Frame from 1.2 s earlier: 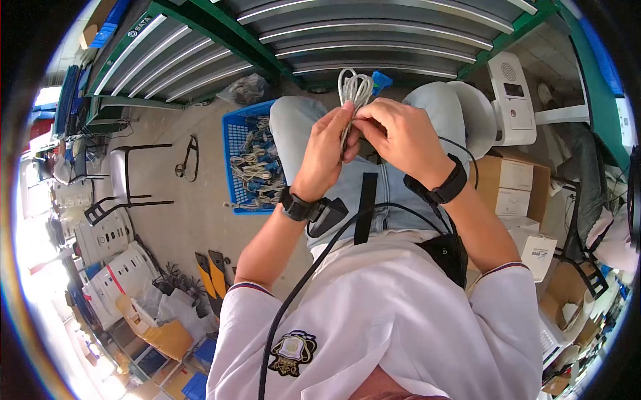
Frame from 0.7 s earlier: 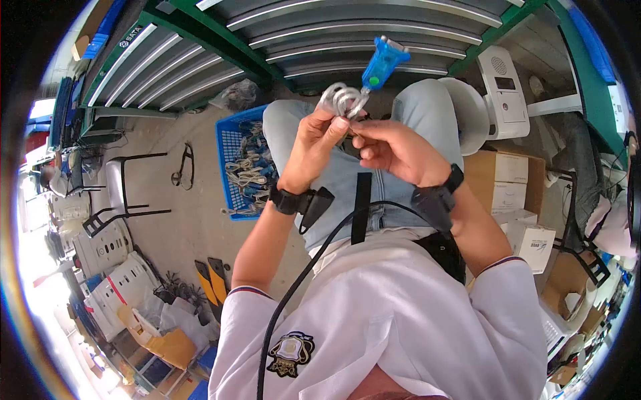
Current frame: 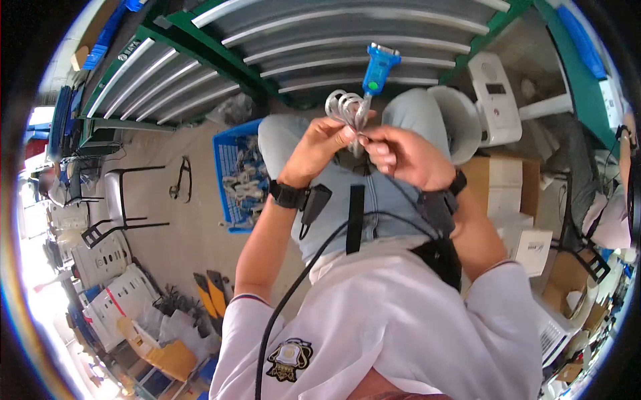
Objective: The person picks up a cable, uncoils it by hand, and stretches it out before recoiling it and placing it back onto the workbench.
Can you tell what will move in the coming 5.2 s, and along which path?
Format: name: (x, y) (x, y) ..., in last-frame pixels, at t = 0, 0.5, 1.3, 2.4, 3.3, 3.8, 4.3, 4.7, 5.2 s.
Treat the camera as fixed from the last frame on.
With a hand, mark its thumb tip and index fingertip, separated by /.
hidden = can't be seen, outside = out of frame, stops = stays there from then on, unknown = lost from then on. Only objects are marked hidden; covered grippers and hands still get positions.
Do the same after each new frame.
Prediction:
grey coiled cable with blue connector: (353, 112) (470, 112) hidden hidden hidden hidden hidden hidden hidden
left hand: (351, 129)/(363, 116) (251, 17)/(262, 12) outside outside outside outside outside outside outside
right hand: (370, 136)/(366, 146) (474, 109)/(475, 117) outside outside outside outside outside outside outside

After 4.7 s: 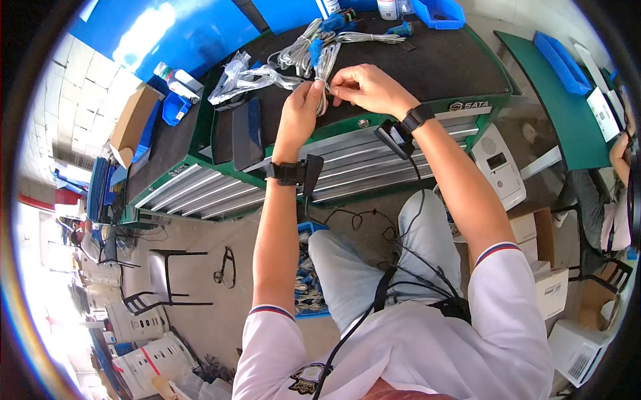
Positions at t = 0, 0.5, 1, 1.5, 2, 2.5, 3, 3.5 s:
grey coiled cable with blue connector: (324, 70) (320, 71) (323, 71) (327, 80) (336, 70) (319, 75) (310, 64) (307, 54)
small twist tie: (327, 85) (376, 44) hidden hidden hidden hidden hidden hidden
left hand: (319, 83)/(323, 93) (314, 81)/(322, 95) (320, 90)/(322, 94) (323, 91)/(336, 98) (311, 80)/(321, 83) (267, 84)/(281, 82) (264, 85)/(277, 89) (193, 105)/(207, 105)
right hand: (334, 91)/(333, 92) (377, 46)/(377, 51) (344, 68)/(341, 65) (338, 76)/(344, 64) (348, 70)/(344, 78) (364, 58)/(356, 58) (364, 48)/(352, 56) (462, 24)/(447, 24)

